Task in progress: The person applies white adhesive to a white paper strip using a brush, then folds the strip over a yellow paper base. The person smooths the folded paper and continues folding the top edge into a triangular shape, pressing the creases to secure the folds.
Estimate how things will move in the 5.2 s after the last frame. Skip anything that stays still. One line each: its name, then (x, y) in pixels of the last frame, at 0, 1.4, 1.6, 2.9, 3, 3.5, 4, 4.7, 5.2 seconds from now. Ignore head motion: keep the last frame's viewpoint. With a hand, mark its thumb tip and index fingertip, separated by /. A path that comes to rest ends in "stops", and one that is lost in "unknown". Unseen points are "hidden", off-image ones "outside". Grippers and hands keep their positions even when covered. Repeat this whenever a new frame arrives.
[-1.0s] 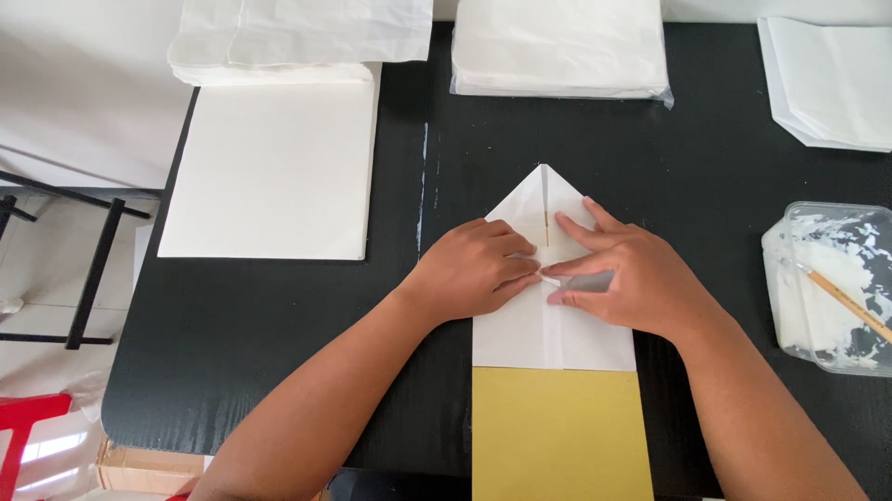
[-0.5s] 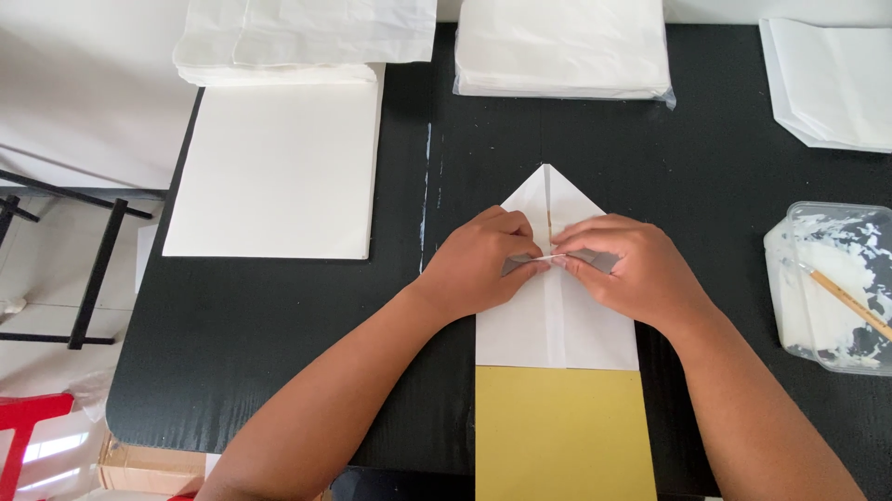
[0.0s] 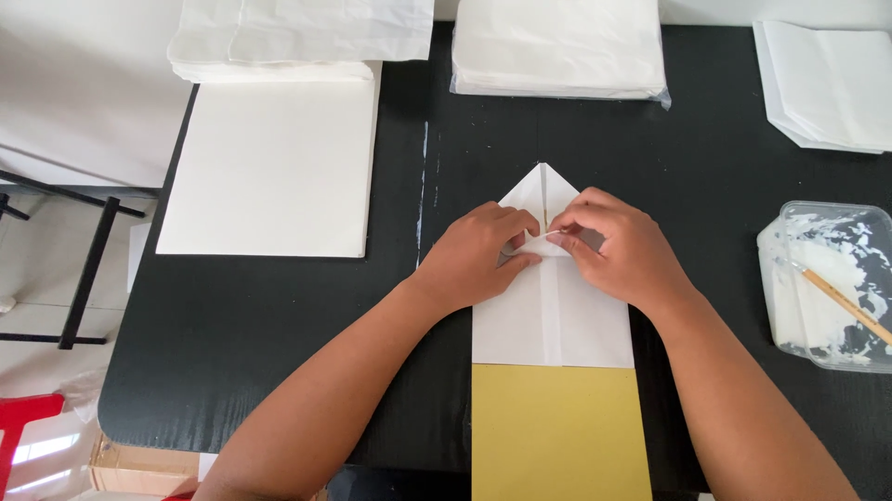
white folded paper sleeve on yellow card base: (552, 328) (552, 329) (553, 330) (552, 331) (553, 332) (554, 333) (554, 335) (552, 307) (552, 301)
left hand: (531, 259)/(534, 237) (527, 240)/(532, 234) (543, 244)/(544, 231) (540, 269)/(547, 238) (542, 269)/(547, 237) (537, 256)/(546, 231) (528, 255)/(547, 228) (527, 261)/(538, 221) (531, 260)/(537, 216)
right hand: (556, 236)/(555, 237) (558, 234)/(551, 227) (572, 231)/(560, 232) (570, 246)/(574, 219) (570, 248)/(574, 220) (575, 260)/(581, 222) (581, 256)/(578, 222) (575, 231)/(567, 219) (560, 254)/(550, 231)

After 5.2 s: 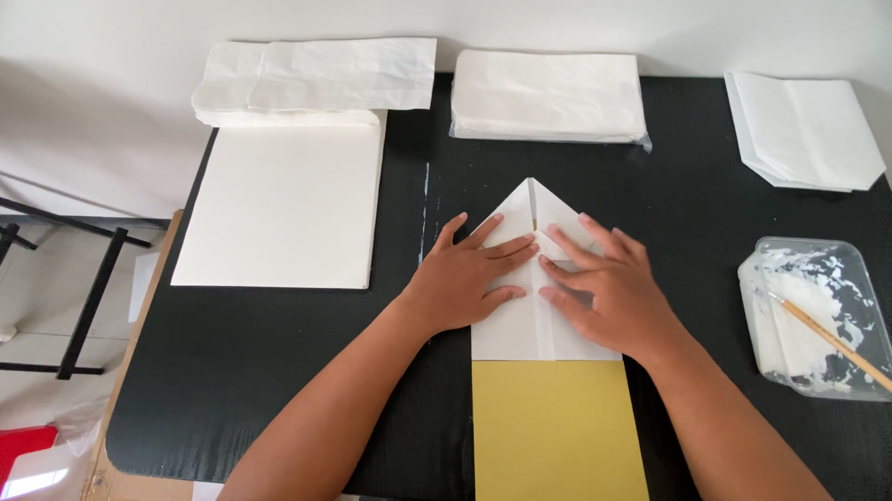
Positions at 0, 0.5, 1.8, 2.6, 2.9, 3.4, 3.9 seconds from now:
left hand: (526, 293)/(531, 252) (532, 313)/(530, 249) (522, 270)/(521, 256) (536, 189)/(539, 181) (540, 185)/(542, 185) (536, 199)/(539, 193) (532, 204)/(535, 185)
right hand: (553, 287)/(544, 266) (557, 275)/(559, 265) (552, 255)/(548, 242) (555, 253)/(544, 224) (555, 253)/(553, 223) (557, 256)/(547, 230) (552, 264)/(546, 228)

